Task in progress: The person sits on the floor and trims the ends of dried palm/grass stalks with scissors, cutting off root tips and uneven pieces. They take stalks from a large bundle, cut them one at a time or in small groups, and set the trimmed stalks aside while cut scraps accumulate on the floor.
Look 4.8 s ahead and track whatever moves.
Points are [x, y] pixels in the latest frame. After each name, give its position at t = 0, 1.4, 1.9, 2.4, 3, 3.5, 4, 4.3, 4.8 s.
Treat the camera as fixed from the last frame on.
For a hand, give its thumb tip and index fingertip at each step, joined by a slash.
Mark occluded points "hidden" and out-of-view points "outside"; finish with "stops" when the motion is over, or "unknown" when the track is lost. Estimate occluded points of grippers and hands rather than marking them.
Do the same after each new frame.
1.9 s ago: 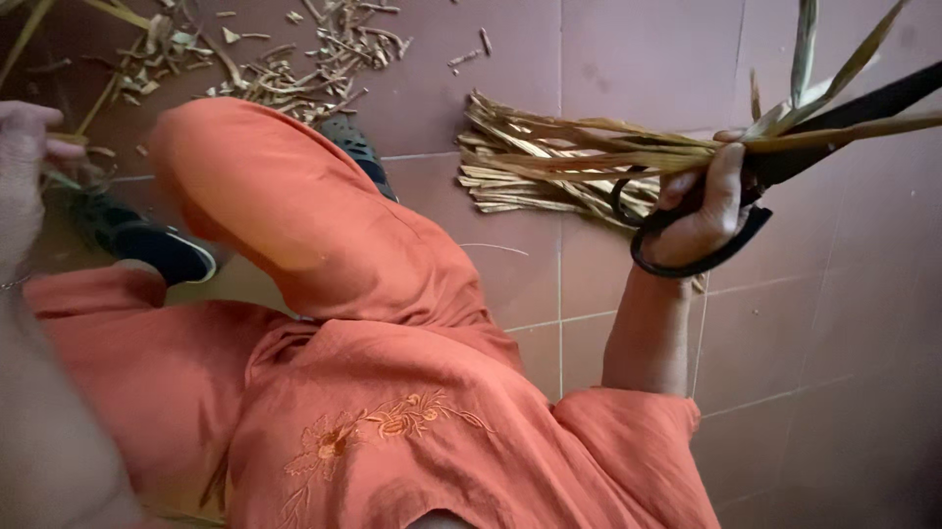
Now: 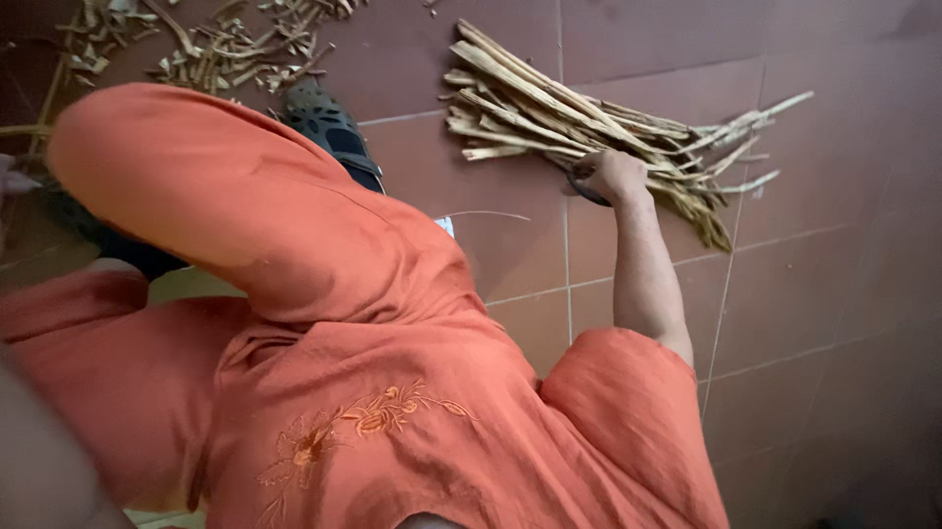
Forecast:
large black scissors: [592, 182] outside outside outside outside [118, 132] [115, 66] outside outside
bunch of dried stalks: hidden hidden hidden hidden outside outside [3, 161] [75, 175] [68, 77]
right hand: [555, 189]/[567, 160] outside outside outside outside [172, 195]/[136, 157] [118, 80]/[118, 81] outside outside

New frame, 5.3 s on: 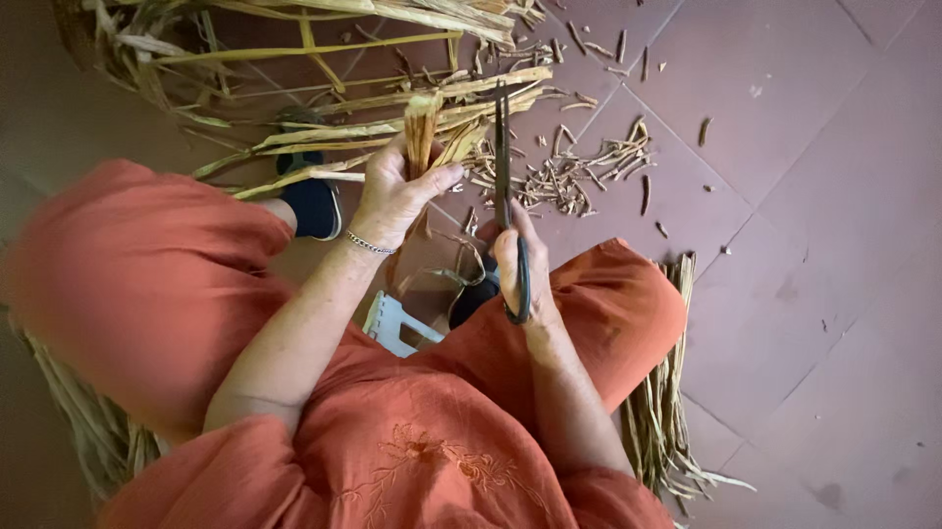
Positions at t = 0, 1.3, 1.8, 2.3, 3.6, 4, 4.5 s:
large black scissors: [505, 203] [508, 208] [618, 210] [564, 216] [508, 196] [497, 192] [525, 206]
bunch of dried stalks: [421, 162] [440, 177] [394, 174] [412, 151] [448, 177] [428, 160] [429, 167]
left hand: [456, 170]/[444, 154] [467, 184]/[462, 193] [427, 183]/[420, 165] [425, 152]/[425, 138] [475, 162]/[479, 165] [456, 157]/[456, 166] [451, 166]/[453, 172]
right hand: [507, 229]/[509, 196] [526, 222]/[488, 217] [655, 209]/[592, 195] [575, 211]/[536, 208] [466, 219]/[486, 185] [494, 220]/[490, 183] [540, 214]/[504, 208]

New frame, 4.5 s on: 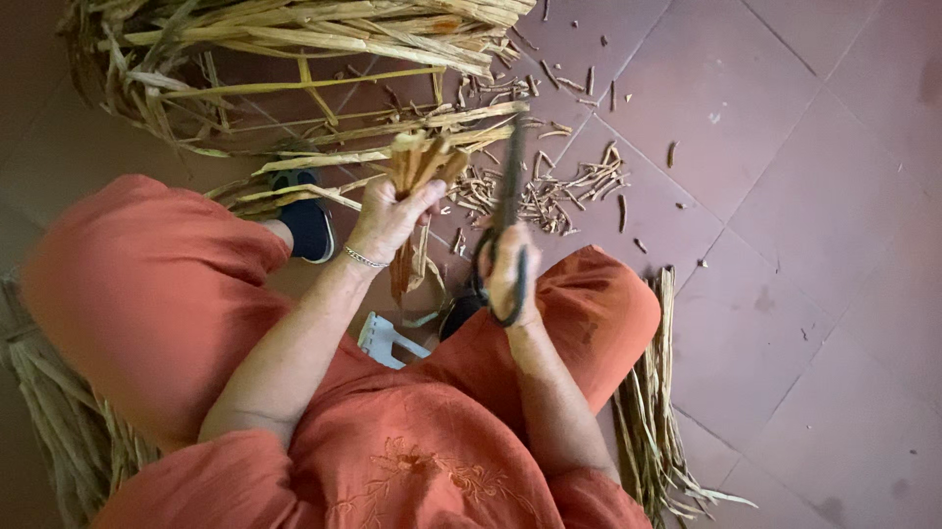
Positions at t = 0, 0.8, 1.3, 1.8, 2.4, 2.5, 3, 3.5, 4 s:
large black scissors: [506, 220] [566, 240] [562, 238] [522, 202] [483, 209] [481, 208] [477, 204] [474, 206] [480, 211]
bunch of dried stalks: [417, 188] [422, 160] [434, 154] [438, 222] [416, 163] [410, 163] [400, 175] stops
left hand: [437, 186]/[439, 192] [429, 164]/[423, 152] [437, 155]/[434, 135] [452, 224]/[447, 227] [443, 160]/[442, 167] [434, 161]/[435, 163] [427, 173]/[425, 177] [427, 176]/[423, 171] [425, 180]/[422, 183]
right hand: [520, 226]/[488, 224] [604, 240]/[538, 229] [560, 229]/[531, 225] [505, 190]/[501, 190] [443, 229]/[461, 198] [447, 226]/[460, 195] [475, 228]/[475, 193] [472, 235]/[468, 198] [482, 232]/[469, 223]

